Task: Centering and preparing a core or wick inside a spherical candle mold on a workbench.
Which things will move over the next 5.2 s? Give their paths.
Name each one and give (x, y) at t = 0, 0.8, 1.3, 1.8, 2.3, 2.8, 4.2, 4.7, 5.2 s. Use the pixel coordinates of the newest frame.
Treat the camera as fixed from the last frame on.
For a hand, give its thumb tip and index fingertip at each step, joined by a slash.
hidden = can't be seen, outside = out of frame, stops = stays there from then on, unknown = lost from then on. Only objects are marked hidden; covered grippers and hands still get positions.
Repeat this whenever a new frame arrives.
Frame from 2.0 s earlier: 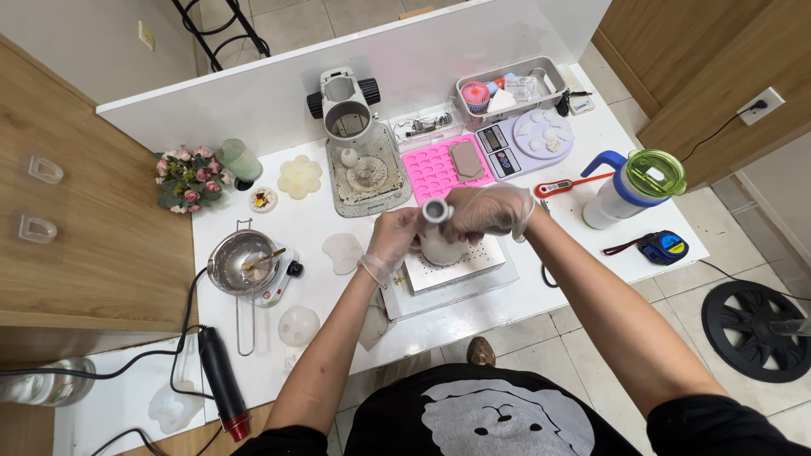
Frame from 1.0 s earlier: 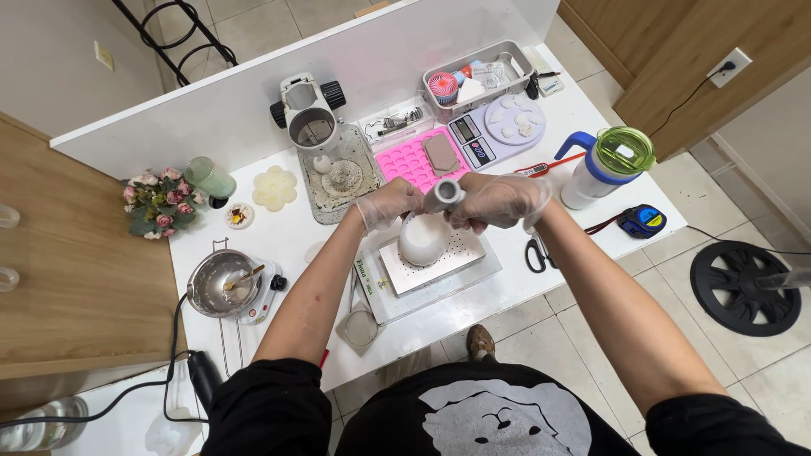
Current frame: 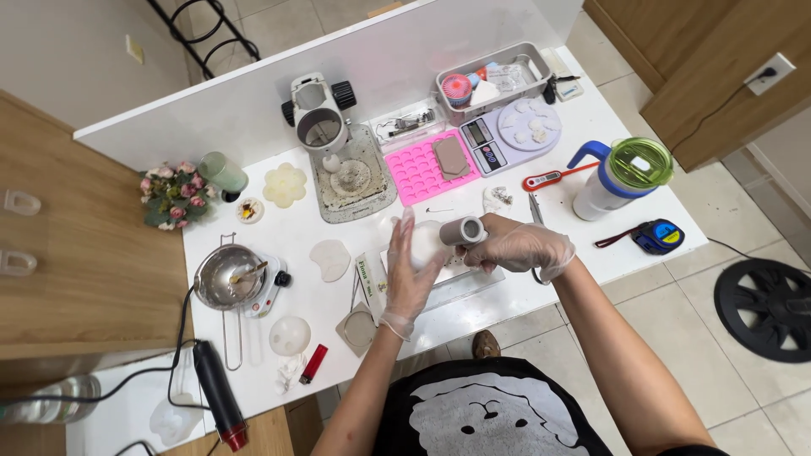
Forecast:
gray handheld air blower: (464, 233) (439, 243) (465, 241) (444, 228) (446, 253) (445, 245) (460, 228) (457, 224) (447, 225)
left hand: (444, 257)/(410, 219) (458, 259)/(406, 215) (456, 265)/(393, 225) (407, 253)/(403, 239) (412, 253)/(409, 238) (412, 247)/(410, 239) (422, 235)/(413, 217) (414, 219)/(424, 219) (412, 243)/(405, 225)
right hand: (467, 262)/(463, 259) (464, 265)/(458, 263) (482, 258)/(476, 255) (453, 256)/(453, 250) (459, 281)/(446, 276) (465, 271)/(459, 269) (478, 253)/(470, 250) (476, 249)/(465, 247) (464, 249)/(461, 247)

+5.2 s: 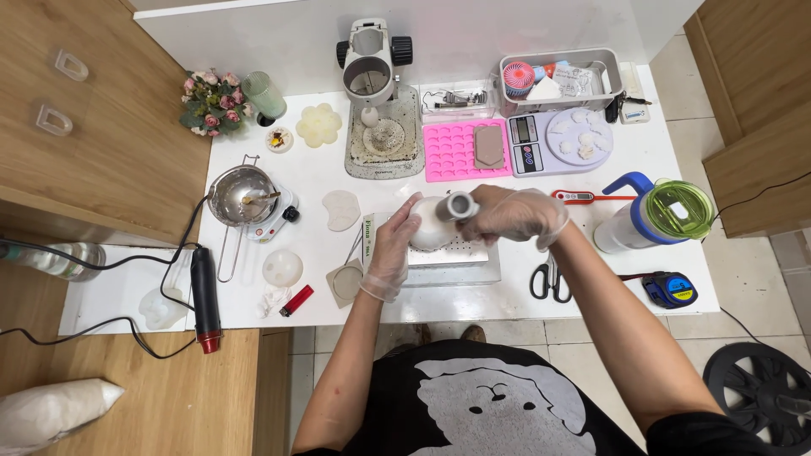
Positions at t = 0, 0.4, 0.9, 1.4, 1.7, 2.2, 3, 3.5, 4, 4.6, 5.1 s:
gray handheld air blower: (456, 209) (442, 219) (443, 212) (467, 198) (455, 206) (447, 212) (457, 206) (449, 216) (452, 214) (455, 207) (449, 204)
white spherical candle mold: (431, 224) (431, 232) (433, 230) (437, 222) (436, 225) (439, 233) stops
left hand: (418, 216)/(418, 197) (413, 226)/(419, 199) (424, 223)/(432, 195) (435, 222)/(407, 202) (427, 225)/(415, 212) (419, 222)/(422, 207) (430, 203)/(436, 196) (433, 209)/(439, 200) (435, 206)/(444, 201) (427, 208)/(442, 202) (428, 214)/(444, 192)

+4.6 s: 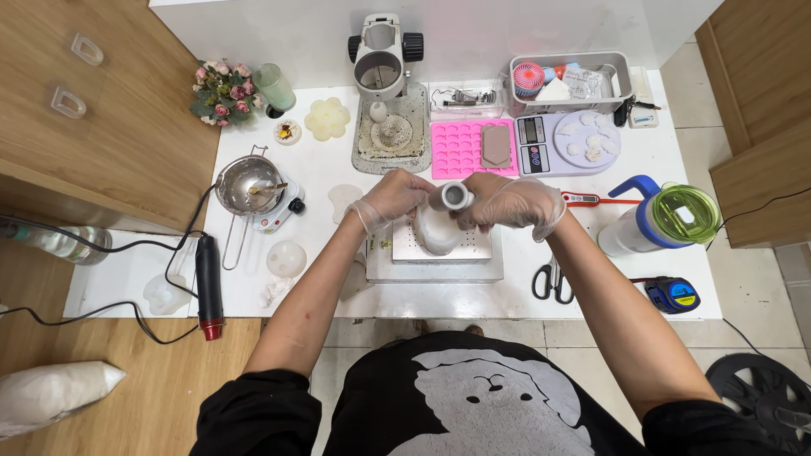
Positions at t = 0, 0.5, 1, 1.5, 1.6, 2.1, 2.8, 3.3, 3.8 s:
gray handheld air blower: (451, 199) (445, 196) (444, 203) (440, 199) (437, 202) (436, 201) (431, 203) (451, 189) (456, 187)
left hand: (423, 200)/(439, 195) (424, 206)/(441, 185) (418, 212)/(423, 201) (415, 213)/(426, 201) (415, 212)/(425, 201) (430, 222)/(417, 209) (417, 219)/(419, 208) (435, 200)/(436, 203) (441, 193)/(439, 195)

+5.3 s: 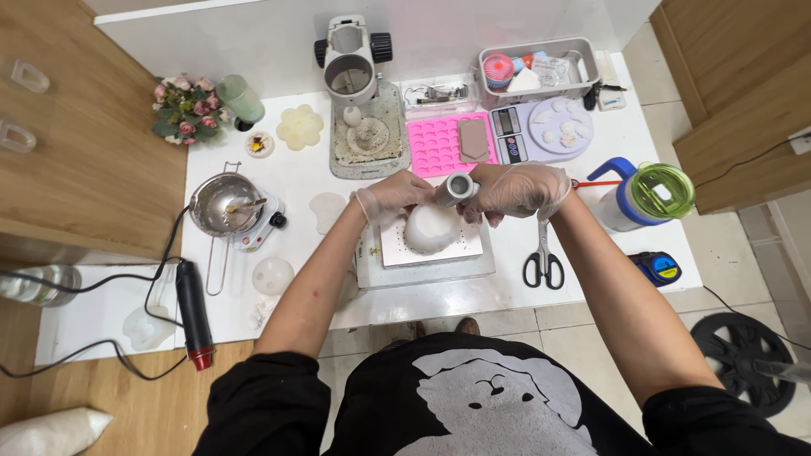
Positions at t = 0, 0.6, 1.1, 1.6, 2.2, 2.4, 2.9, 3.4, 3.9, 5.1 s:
left hand: (437, 198)/(438, 202) (426, 191)/(431, 190) (433, 202)/(435, 202) (440, 191)/(441, 202) (441, 192)/(442, 199) (442, 192)/(438, 201) (456, 217)/(457, 212) (449, 204)/(454, 212) (454, 217)/(456, 217) (431, 202)/(424, 213)
right hand: (468, 221)/(465, 217) (468, 216)/(465, 211) (465, 224)/(458, 219) (469, 220)/(460, 215) (466, 214)/(452, 206) (460, 216)/(457, 212) (484, 220)/(479, 213) (481, 229)/(470, 221) (481, 230)/(472, 222) (469, 225)/(466, 221)

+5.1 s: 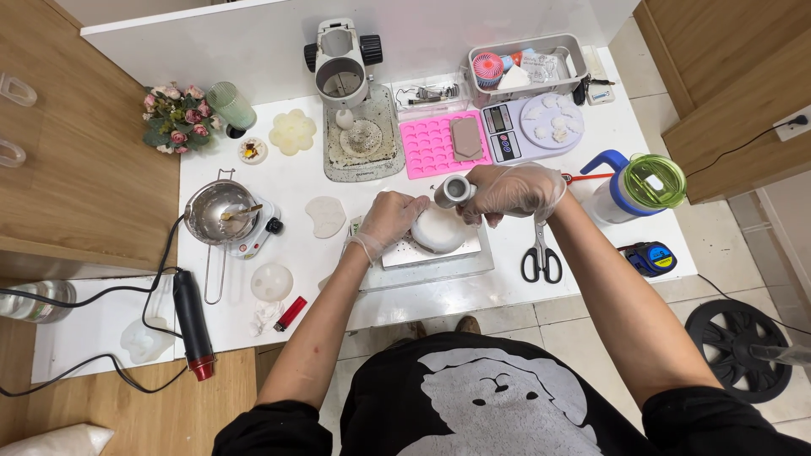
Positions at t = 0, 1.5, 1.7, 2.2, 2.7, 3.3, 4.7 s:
gray handheld air blower: (452, 193) (470, 191) (465, 189) (457, 191) (454, 187) (462, 193) (450, 195)
left hand: (428, 200)/(422, 212) (443, 195)/(435, 207) (427, 203)/(418, 217) (444, 196)/(441, 202) (446, 187)/(435, 203) (450, 208)/(445, 201) (427, 204)/(416, 203)
right hand: (468, 222)/(464, 218) (484, 219)/(481, 216) (480, 220)/(471, 214) (472, 221)/(464, 215) (468, 213)/(463, 208) (477, 224)/(456, 215) (462, 224)/(457, 218)

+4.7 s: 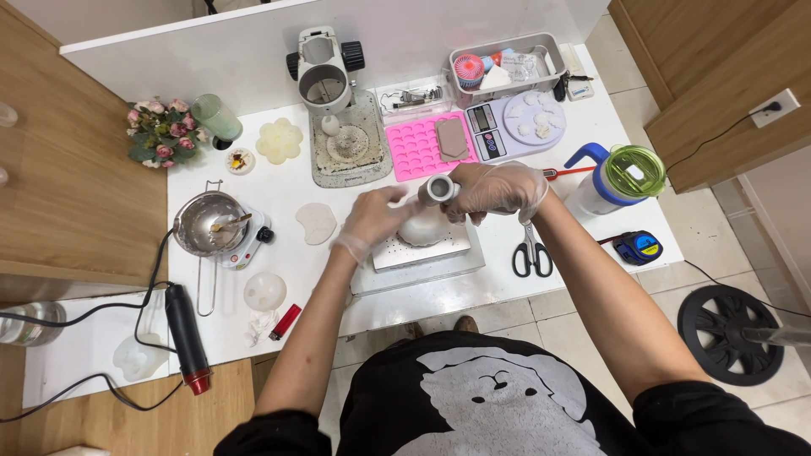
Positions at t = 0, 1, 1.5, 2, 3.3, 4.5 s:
gray handheld air blower: (437, 193) (426, 177) (433, 196) (424, 200) (421, 207) (433, 198)
left hand: (416, 203)/(406, 203) (397, 190)/(395, 210) (397, 202)/(388, 187) (400, 224)/(403, 190) (398, 229)/(409, 210) (419, 208)/(419, 199)
right hand: (451, 220)/(446, 215) (437, 207)/(436, 200) (445, 224)/(443, 220) (432, 229)/(423, 226) (442, 229)/(437, 226) (453, 225)/(450, 220)

